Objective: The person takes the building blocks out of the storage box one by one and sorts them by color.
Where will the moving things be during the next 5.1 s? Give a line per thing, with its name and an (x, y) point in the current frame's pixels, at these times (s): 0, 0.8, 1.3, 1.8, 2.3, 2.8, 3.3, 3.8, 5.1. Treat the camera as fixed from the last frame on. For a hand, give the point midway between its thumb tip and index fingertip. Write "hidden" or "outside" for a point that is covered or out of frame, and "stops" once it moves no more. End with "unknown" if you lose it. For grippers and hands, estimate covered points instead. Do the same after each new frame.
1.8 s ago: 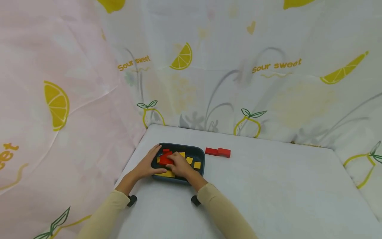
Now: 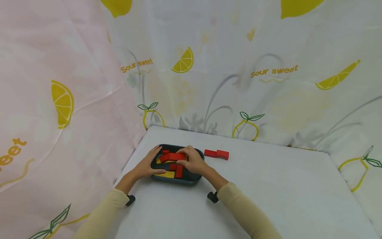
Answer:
red rectangular block: (177, 157) (219, 151) (236, 153) (237, 160) (236, 158) stops
right hand: (173, 159) (215, 154) (233, 155) (235, 161) (234, 160) stops

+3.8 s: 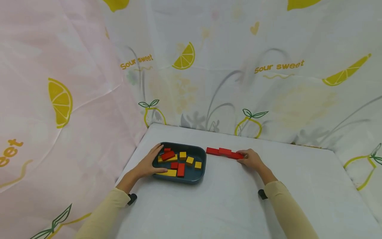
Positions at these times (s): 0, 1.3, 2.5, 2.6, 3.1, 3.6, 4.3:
right hand: (235, 157) (235, 158) (193, 146) (186, 149) (167, 154) (164, 155) (164, 159)

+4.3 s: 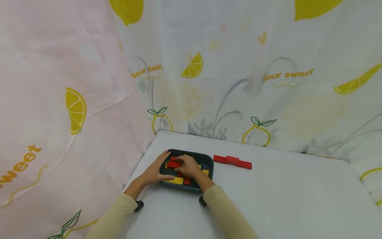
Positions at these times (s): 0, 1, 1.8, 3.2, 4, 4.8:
red rectangular block: (174, 164) (173, 167) (176, 164) (217, 156) (254, 158) (261, 167)
right hand: (171, 166) (170, 169) (173, 165) (214, 158) (252, 160) (259, 169)

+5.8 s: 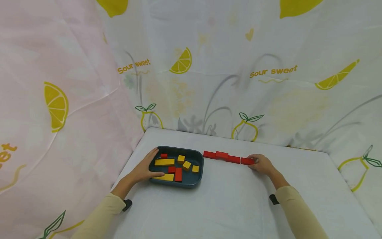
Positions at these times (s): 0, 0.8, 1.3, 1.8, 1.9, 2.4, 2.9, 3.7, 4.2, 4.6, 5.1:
right hand: (246, 164) (244, 164) (244, 163) (244, 163) (244, 163) (247, 161) (246, 151) (191, 165) (172, 169) (171, 170) (171, 174)

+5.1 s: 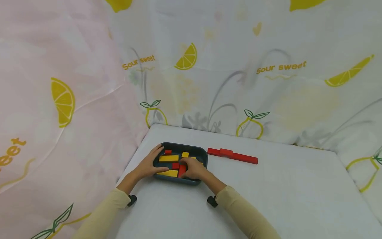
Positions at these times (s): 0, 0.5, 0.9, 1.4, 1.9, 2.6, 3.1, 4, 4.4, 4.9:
red rectangular block: (182, 171) (182, 171) (182, 172) (180, 167) (180, 163) (179, 166) (188, 160) (261, 158) (267, 161) (265, 161)
right hand: (175, 170) (177, 174) (178, 174) (176, 169) (174, 165) (174, 167) (183, 163) (257, 160) (264, 164) (262, 163)

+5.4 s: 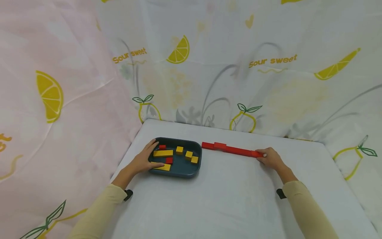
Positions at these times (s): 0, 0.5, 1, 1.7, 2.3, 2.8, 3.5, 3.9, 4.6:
right hand: (254, 156) (254, 157) (254, 156) (254, 156) (254, 156) (261, 154) (218, 154) (186, 157) (163, 163)

